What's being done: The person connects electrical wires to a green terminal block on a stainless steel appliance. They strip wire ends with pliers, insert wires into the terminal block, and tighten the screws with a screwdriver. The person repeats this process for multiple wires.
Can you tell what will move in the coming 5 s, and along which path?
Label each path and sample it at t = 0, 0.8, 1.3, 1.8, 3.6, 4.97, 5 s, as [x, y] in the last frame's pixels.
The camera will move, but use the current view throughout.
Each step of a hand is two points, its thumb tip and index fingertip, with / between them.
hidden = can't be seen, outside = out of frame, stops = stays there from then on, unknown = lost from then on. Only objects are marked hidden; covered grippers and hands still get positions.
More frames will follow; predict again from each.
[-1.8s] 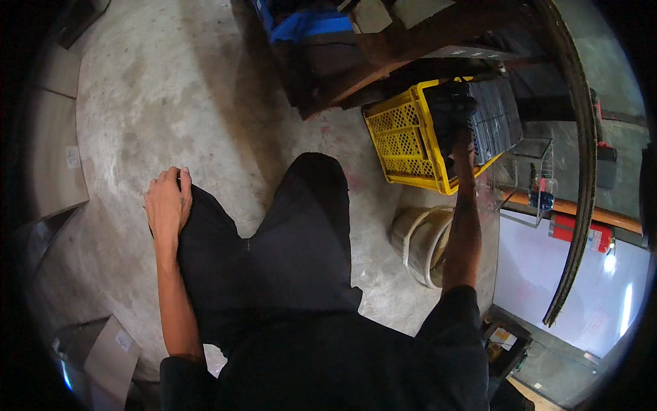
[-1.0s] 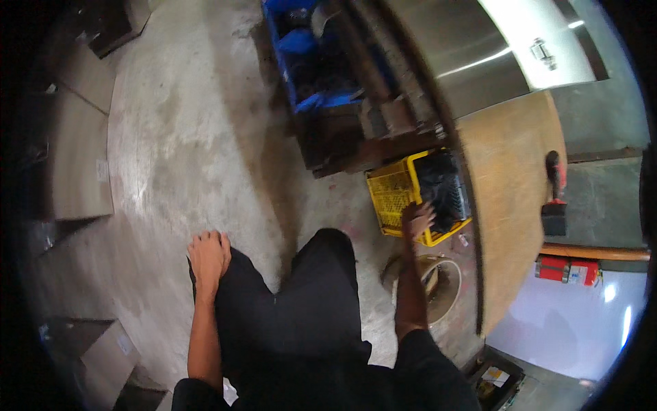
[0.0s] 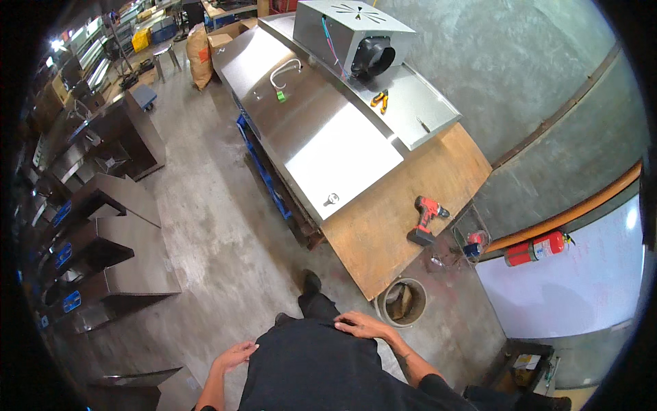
left hand: [257, 345]/[258, 348] [236, 348]/[243, 352] [180, 286]/[184, 291] [191, 227]/[188, 229] unknown
right hand: [336, 325]/[336, 321] [372, 302]/[369, 311] [325, 288]/[322, 301] [304, 269]/[304, 275] unknown

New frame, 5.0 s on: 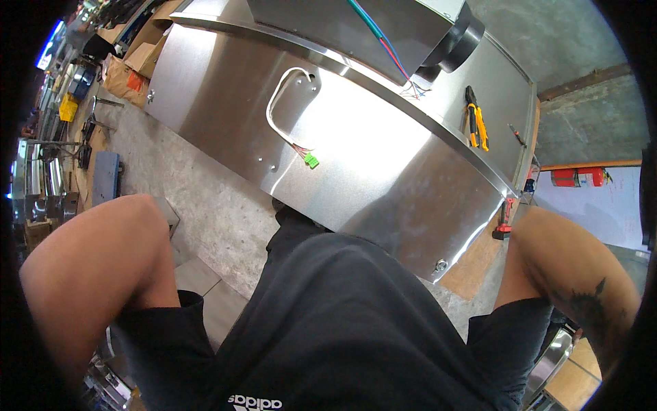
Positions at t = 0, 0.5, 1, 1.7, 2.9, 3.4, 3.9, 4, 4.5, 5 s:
green terminal block: [311, 161] [311, 161] [311, 159] [343, 169] [354, 136] [342, 123] [343, 126] [343, 126] [340, 125] [337, 127]
white multi-wire cable: [268, 113] [268, 113] [273, 117] [286, 123] [294, 104] [291, 97] stops

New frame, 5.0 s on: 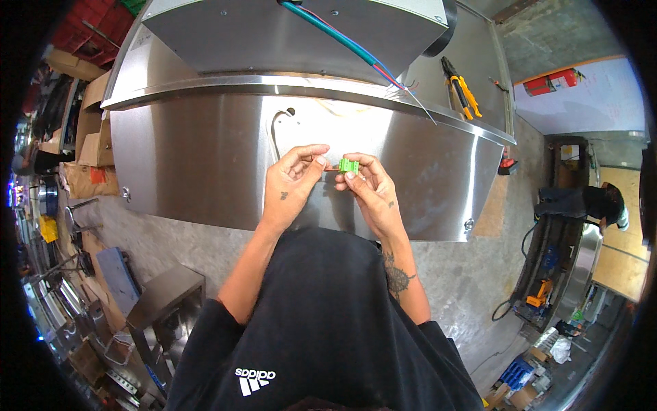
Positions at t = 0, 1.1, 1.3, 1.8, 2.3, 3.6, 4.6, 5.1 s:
green terminal block: [349, 165] [343, 168] [343, 167] [345, 168] [345, 166] [331, 165] [338, 168] [340, 167]
small screwdriver: [500, 85] [500, 85] [500, 85] [500, 85] [500, 85] [500, 85] [442, 157] [365, 175]
left hand: [323, 160]/[324, 151] [324, 169]/[324, 165] [324, 169]/[324, 164] [325, 169]/[326, 163] [327, 172]/[328, 165] [323, 177]/[321, 155] [332, 177]/[331, 157] [333, 179]/[335, 157]
right hand: [348, 174]/[344, 157] [346, 176]/[339, 158] [345, 176]/[338, 158] [346, 177]/[339, 157] [344, 175]/[340, 155] [498, 107]/[495, 101] [444, 169]/[444, 159] [361, 180]/[363, 167]

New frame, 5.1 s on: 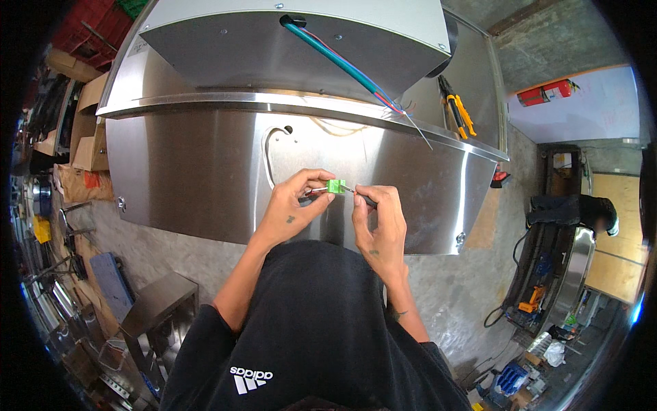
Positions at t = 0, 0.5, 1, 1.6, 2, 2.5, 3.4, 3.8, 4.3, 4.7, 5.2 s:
small screwdriver: [361, 197] [355, 198] [348, 198] [348, 200] [344, 200] [349, 198] [348, 202] [344, 201] [344, 201] [348, 201] [379, 177]
left hand: [329, 198]/[331, 177] [328, 198]/[331, 177] [330, 201]/[336, 184] [330, 201]/[337, 186] [330, 200]/[335, 185] [329, 199]/[335, 182] [327, 200]/[332, 184] [325, 199]/[331, 184] [326, 199]/[333, 184] [328, 200]/[335, 184] [325, 185]/[325, 168]
right hand: [357, 201]/[359, 189] [352, 205]/[353, 193] [358, 211]/[348, 193] [352, 205]/[357, 197] [351, 204]/[357, 201] [349, 203]/[359, 202] [346, 208]/[358, 208] [343, 202]/[360, 209] [344, 208]/[355, 207] [349, 199]/[361, 218] [371, 182]/[363, 176]

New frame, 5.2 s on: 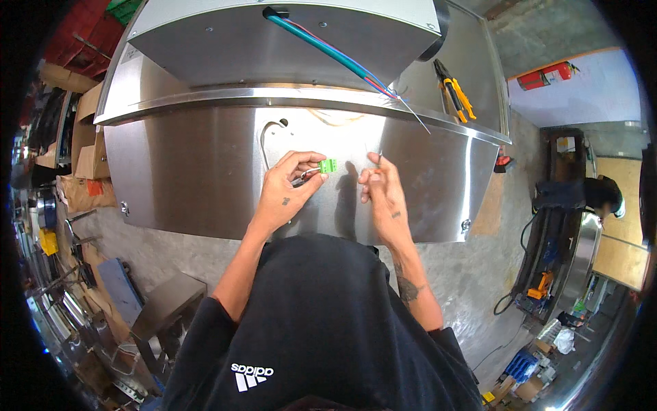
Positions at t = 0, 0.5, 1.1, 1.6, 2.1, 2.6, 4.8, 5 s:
green terminal block: [328, 165] [326, 173] [335, 168] [332, 172] [336, 170] [332, 171] stops
small screwdriver: [378, 164] [347, 171] [350, 164] [352, 176] [355, 174] [348, 165] stops
left hand: [324, 176]/[323, 158] [318, 181]/[324, 160] [315, 180]/[314, 171] [315, 180]/[315, 175] [318, 174]/[320, 168] [313, 176]/[319, 169] [285, 181]/[288, 180] [296, 175]/[300, 171]
right hand: [370, 170]/[362, 164] [334, 169]/[332, 180] [342, 164]/[340, 177] [333, 171]/[336, 173] [337, 170]/[336, 173] [338, 168]/[333, 176] [341, 174]/[334, 182] [339, 171]/[331, 176]

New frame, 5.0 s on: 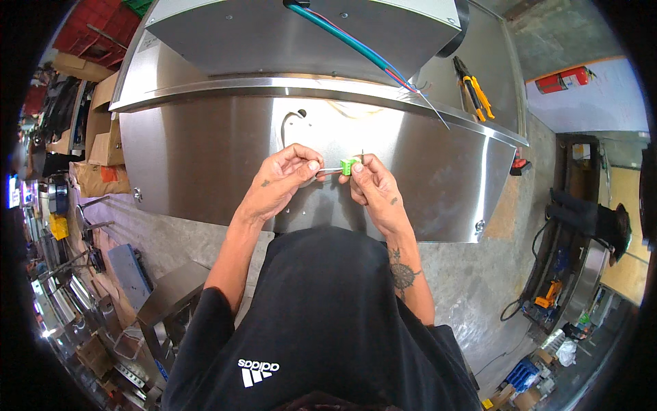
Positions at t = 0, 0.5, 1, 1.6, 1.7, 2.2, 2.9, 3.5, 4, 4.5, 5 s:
left hand: [313, 166]/[317, 162] [321, 177]/[326, 172] [323, 181]/[325, 176] [330, 174]/[329, 170] [330, 175]/[331, 169] [329, 178]/[329, 170] [331, 179]/[327, 177] [334, 177]/[330, 164] [337, 174]/[334, 161] [338, 182]/[347, 158] [332, 177]/[339, 153]
right hand: [357, 164]/[349, 168] [354, 165]/[344, 167] [353, 168]/[346, 169] [356, 164]/[353, 163] [356, 164]/[352, 165] [353, 164]/[351, 165] [350, 166]/[348, 166] [349, 167]/[349, 165] [350, 165]/[347, 164] [345, 169]/[343, 170] [365, 167]/[363, 162]

